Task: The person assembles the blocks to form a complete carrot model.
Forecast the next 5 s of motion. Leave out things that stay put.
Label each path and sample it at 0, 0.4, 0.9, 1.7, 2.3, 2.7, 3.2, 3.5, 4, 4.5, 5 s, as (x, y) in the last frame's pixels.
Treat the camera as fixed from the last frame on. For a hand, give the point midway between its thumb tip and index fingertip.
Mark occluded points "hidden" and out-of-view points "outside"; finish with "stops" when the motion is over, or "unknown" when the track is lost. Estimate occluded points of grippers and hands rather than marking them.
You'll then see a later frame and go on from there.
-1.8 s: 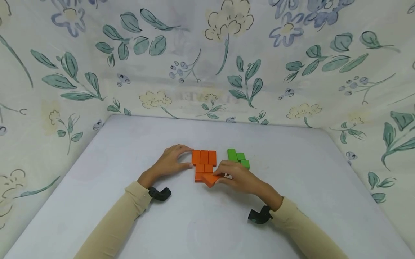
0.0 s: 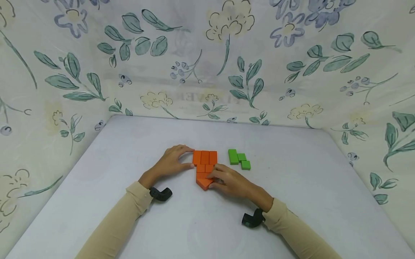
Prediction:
long green rectangular block: (233, 156) (233, 156) (232, 155) (233, 155) (228, 150) (214, 140) (206, 145) stops
right hand: (204, 185) (212, 175) (229, 163) (233, 158) (229, 153) (215, 142) (206, 146) (206, 145) (204, 147) (204, 148) (208, 144)

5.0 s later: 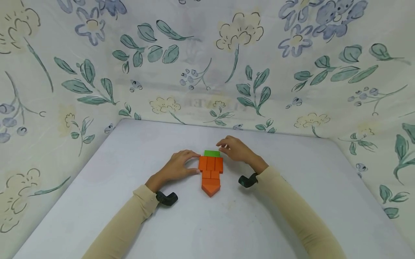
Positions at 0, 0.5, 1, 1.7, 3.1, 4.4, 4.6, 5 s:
small green square block: hidden (249, 158) (249, 158) (248, 158) (233, 146) (222, 149) stops
right hand: (215, 149) (246, 153) (247, 157) (246, 157) (231, 147) (220, 151) stops

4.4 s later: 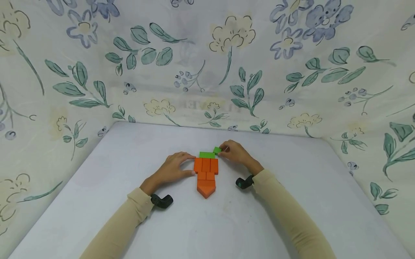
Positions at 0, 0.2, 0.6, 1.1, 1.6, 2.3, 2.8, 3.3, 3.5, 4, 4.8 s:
small green square block: (254, 169) (254, 169) (254, 169) (254, 169) (254, 169) (253, 170) (253, 170) (253, 171) (252, 170) (237, 153) (208, 143)
right hand: (215, 152) (215, 152) (215, 152) (227, 150) (251, 165) (252, 172) (252, 172) (252, 172) (250, 170) (236, 155) (205, 144)

